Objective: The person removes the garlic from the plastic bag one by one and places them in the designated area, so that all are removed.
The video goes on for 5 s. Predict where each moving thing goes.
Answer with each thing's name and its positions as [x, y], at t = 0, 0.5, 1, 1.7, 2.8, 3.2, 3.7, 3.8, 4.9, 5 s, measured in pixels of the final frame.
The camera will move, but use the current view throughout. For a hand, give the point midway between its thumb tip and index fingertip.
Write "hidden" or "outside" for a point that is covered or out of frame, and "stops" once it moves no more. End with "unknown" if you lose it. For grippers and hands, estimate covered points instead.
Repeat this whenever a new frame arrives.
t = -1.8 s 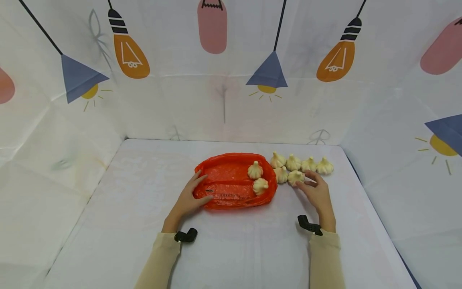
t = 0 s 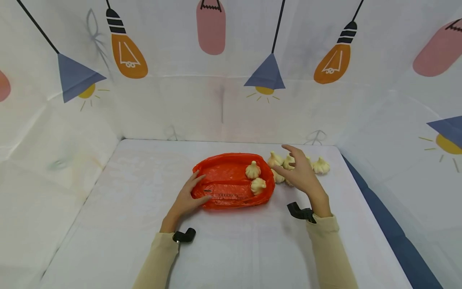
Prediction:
white garlic bulb: [253, 171] [253, 171] [253, 171] [237, 173] [228, 174] [227, 174] [228, 174] [228, 174] [232, 170] [233, 170]
right hand: [280, 156] [254, 153] [247, 160] [234, 170] [228, 173] [228, 175] [230, 175] [231, 175] [234, 173] [236, 172]

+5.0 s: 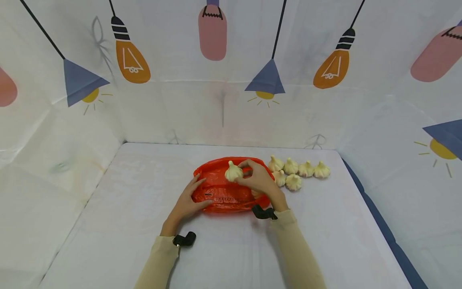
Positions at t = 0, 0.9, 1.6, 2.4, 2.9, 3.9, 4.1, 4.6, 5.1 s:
white garlic bulb: [233, 173] [262, 162] [286, 165] [305, 173] [313, 176] [309, 183] stops
right hand: [237, 175] [266, 164] [292, 168] [311, 178] [321, 180] [318, 186] stops

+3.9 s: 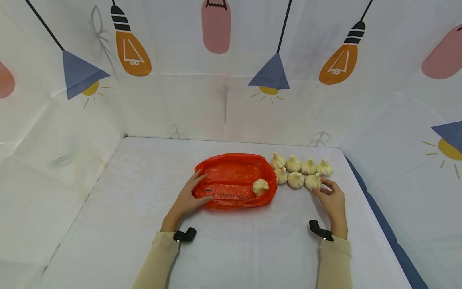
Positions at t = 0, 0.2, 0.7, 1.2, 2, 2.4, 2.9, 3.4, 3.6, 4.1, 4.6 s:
right hand: [321, 185] [320, 185] [319, 185] [318, 184] [323, 181] [306, 173] [264, 178] [257, 185] [253, 184] [246, 180] [237, 179]

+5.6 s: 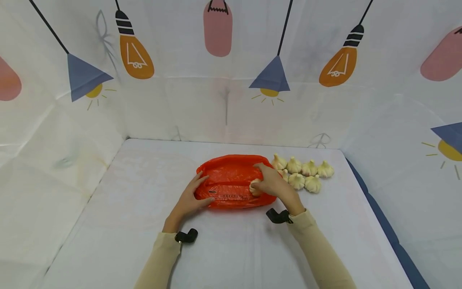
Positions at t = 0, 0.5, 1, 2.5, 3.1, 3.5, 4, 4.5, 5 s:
white garlic bulb: [256, 188] [253, 187] [254, 188] [248, 193] [247, 194] [249, 191] [256, 181] [270, 172] [293, 165]
right hand: [253, 176] [253, 182] [255, 185] [250, 195] [250, 195] [251, 193] [258, 182] [275, 172] [300, 167]

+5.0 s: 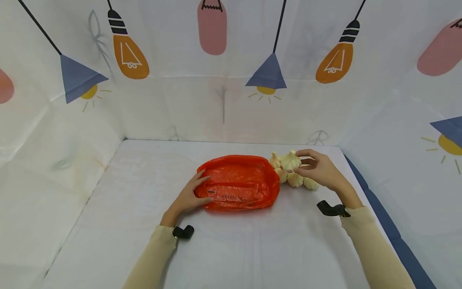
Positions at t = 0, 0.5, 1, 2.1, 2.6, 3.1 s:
white garlic bulb: [290, 163] [315, 164] [329, 169] [331, 181] stops
right hand: [297, 165] [323, 166] [336, 173] [338, 184] stops

